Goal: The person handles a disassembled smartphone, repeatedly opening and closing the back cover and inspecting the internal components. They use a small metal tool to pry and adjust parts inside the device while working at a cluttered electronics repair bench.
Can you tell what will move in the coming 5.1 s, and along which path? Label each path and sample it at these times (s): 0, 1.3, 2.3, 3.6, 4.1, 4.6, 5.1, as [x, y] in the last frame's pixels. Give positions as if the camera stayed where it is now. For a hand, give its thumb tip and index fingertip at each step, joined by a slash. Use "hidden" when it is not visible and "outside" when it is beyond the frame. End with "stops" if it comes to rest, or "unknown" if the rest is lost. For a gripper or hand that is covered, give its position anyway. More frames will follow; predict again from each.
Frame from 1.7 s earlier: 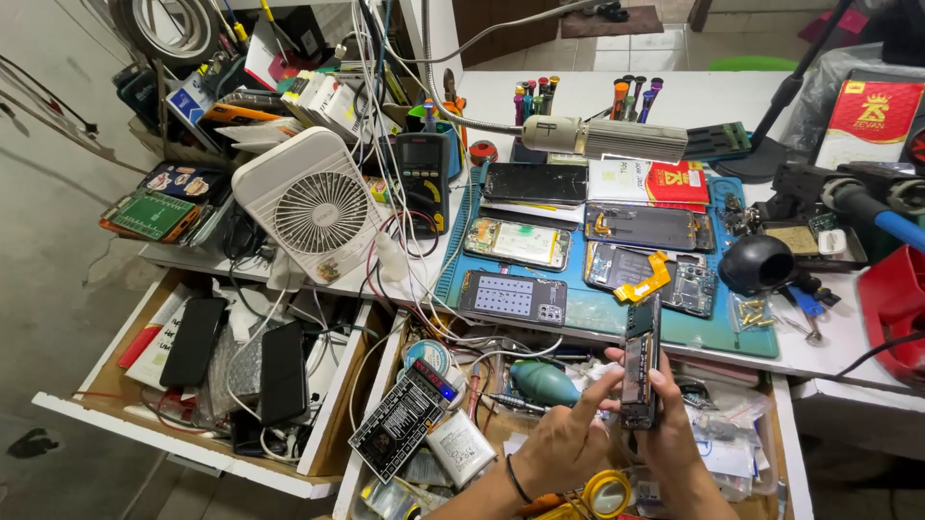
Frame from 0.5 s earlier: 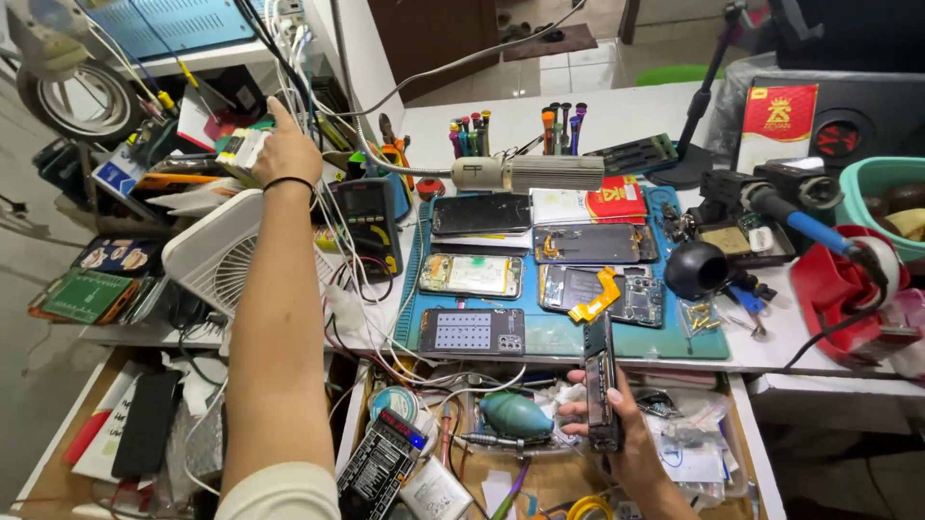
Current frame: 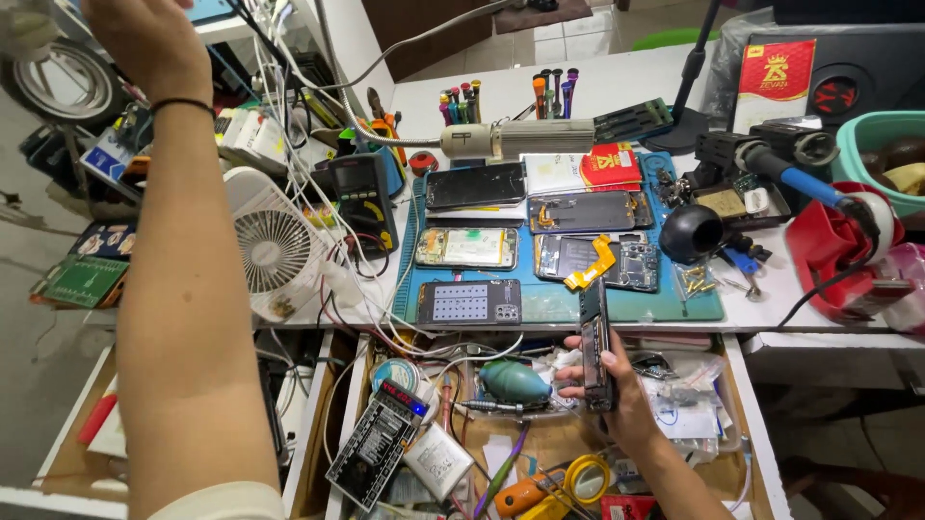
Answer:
blue cord with small metal pin: hidden hidden hidden [275, 62] [262, 61] [266, 73] [274, 81]
left hand: [143, 8]/[172, 16] [275, 97]/[283, 87] [238, 116]/[232, 104] [272, 111]/[263, 110] [245, 73]/[245, 79] [263, 93]/[265, 107] [263, 112]/[264, 112]
right hand: [604, 354]/[580, 332] [622, 348]/[590, 327] [615, 349]/[587, 324] stops

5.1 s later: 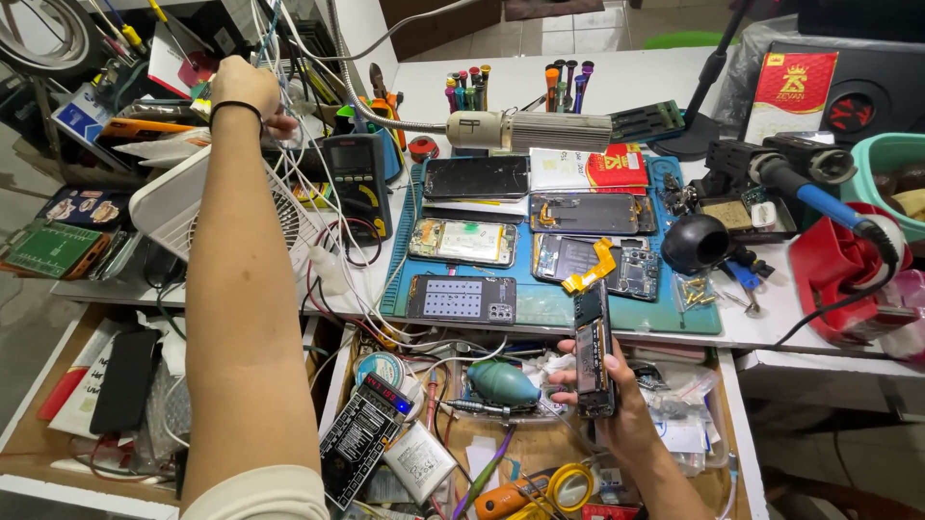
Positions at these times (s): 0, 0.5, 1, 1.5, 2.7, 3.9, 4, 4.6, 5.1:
black smartphone with exposed battery: [593, 350] [595, 352] [588, 361] [593, 362] [561, 379] [552, 390] [552, 389] [552, 388] [551, 376]
blue cord with small metal pin: [270, 51] [270, 70] [472, 206] [462, 232] stops
left hand: [257, 84]/[258, 84] [301, 108]/[304, 121] [548, 355]/[542, 347] [542, 355]/[529, 353] [536, 360]/[525, 350] [531, 359]/[526, 361] stops
right hand: [608, 358]/[579, 333] [609, 361]/[584, 330] [597, 379]/[592, 324] [605, 384]/[594, 329] [559, 409]/[560, 340] [560, 421]/[544, 354] [560, 419]/[544, 352] [559, 419]/[545, 352] [541, 421]/[552, 347]

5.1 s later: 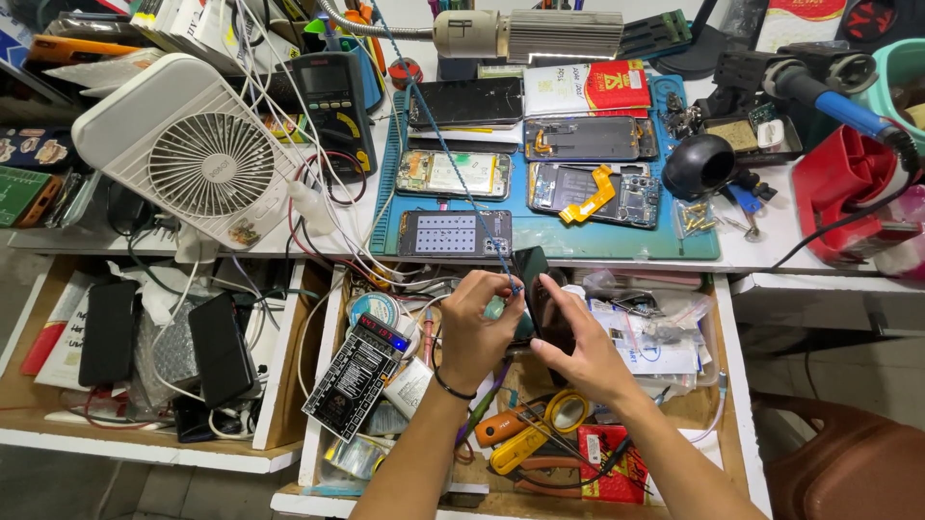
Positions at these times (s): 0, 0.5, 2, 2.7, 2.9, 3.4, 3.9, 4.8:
black smartphone with exposed battery: [542, 303] [546, 301] [585, 274] [590, 270] [589, 270] [592, 269] [600, 285] [591, 308]
blue cord with small metal pin: [441, 146] [440, 145] hidden hidden hidden hidden [299, 46] [299, 46]
left hand: [519, 289]/[518, 289] [518, 292]/[514, 297] [565, 248]/[544, 253] [562, 235]/[553, 245] [566, 232]/[552, 241] [561, 229]/[555, 242] [513, 222]/[513, 217] [555, 235]/[566, 220]
right hand: [532, 347]/[543, 275] [532, 348]/[548, 275] [553, 318]/[621, 238] [559, 310]/[629, 234] [559, 307]/[633, 232] [564, 307]/[627, 235] [647, 287]/[562, 268] [622, 284]/[555, 288]

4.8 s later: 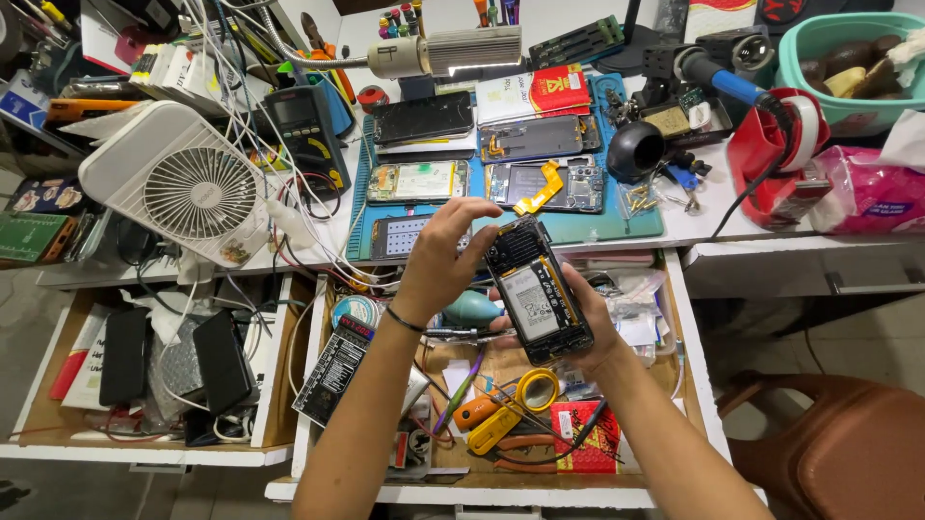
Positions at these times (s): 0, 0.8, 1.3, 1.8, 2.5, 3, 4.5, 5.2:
black smartphone with exposed battery: [536, 290] [518, 338] [520, 336] [552, 267] [566, 237] stops
small SIM card tray: hidden hidden hidden hidden hidden hidden [526, 240] [477, 229]
left hand: [493, 227]/[502, 212] [511, 282]/[515, 279] [517, 273]/[519, 275] [534, 250]/[526, 247] [541, 231]/[529, 246] [531, 234]/[528, 252] [516, 241]/[523, 253] [466, 232]/[482, 245]
right hand: [566, 267]/[506, 277] [529, 291]/[482, 349] [530, 287]/[486, 348] [574, 260]/[532, 253] [546, 262]/[569, 225] [552, 266]/[566, 232] stops

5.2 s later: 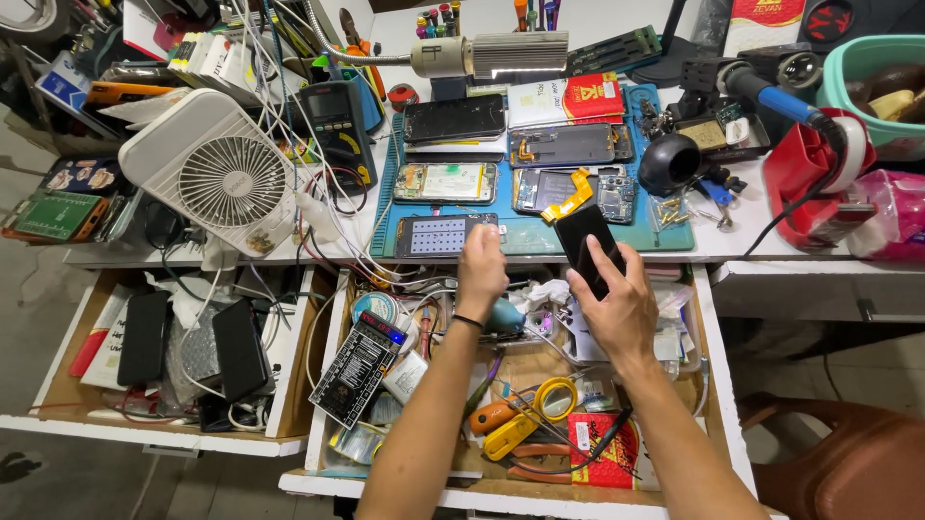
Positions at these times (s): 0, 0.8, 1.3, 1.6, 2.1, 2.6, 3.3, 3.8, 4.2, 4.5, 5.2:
black smartphone with exposed battery: [590, 250] [582, 254] [580, 254] [580, 254] [581, 253] [582, 253] [592, 267] [579, 270] [586, 268] [585, 272] [574, 281]
small SIM card tray: [500, 231] [405, 231] [407, 232] [410, 232] stops
left hand: [489, 234]/[504, 248] [404, 227]/[401, 247] [403, 225]/[398, 244] [408, 229]/[399, 244] [410, 229]/[404, 233] [416, 224]/[410, 228] [416, 224]/[407, 228] [405, 223]/[419, 207] [530, 307]/[549, 297] [545, 330]/[552, 307] [537, 334]/[555, 348]
right hand: [572, 275]/[592, 239] [566, 278]/[584, 241] [565, 279]/[582, 243] [564, 278]/[582, 242] [566, 278]/[583, 241] [566, 277]/[584, 240] [629, 252]/[572, 238] [614, 260]/[559, 250] [620, 264]/[577, 243] [616, 265]/[570, 247] [600, 273]/[552, 269]

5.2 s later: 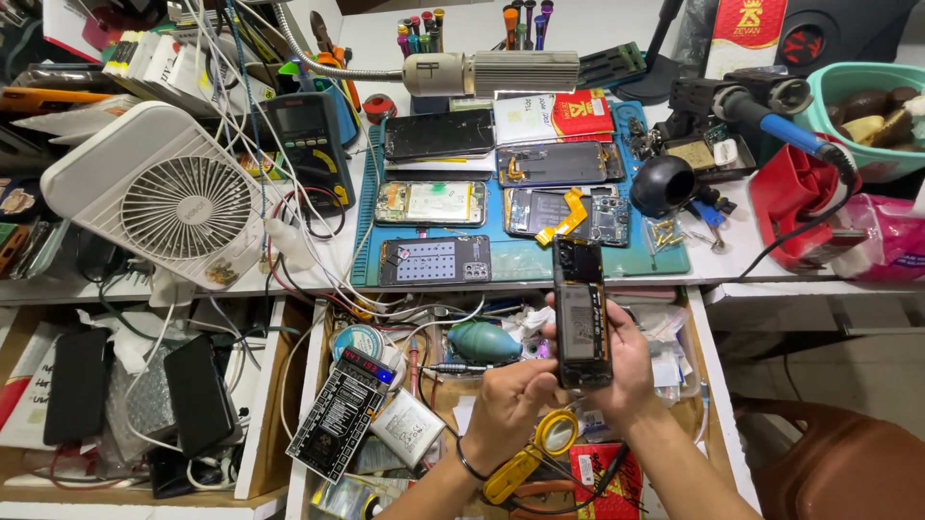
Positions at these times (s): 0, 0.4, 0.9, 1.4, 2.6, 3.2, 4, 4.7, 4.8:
black smartphone with exposed battery: [581, 312] [576, 294] [546, 293] [507, 322] [512, 316] [547, 297] [556, 292] [562, 286] [564, 287]
left hand: [552, 378]/[566, 386] [512, 336]/[530, 327] [494, 322]/[487, 292] [484, 320]/[478, 283] [481, 317]/[482, 292] [533, 307]/[529, 258] [536, 282]/[540, 251] [558, 296]/[551, 241] [564, 300]/[556, 240]
right hand: [604, 301]/[553, 297] [599, 296]/[555, 282] [555, 322]/[549, 281] [518, 360]/[509, 313] [517, 360]/[511, 315] [544, 346]/[546, 298] [551, 333]/[552, 288] [557, 326]/[560, 283] [559, 323]/[562, 281]

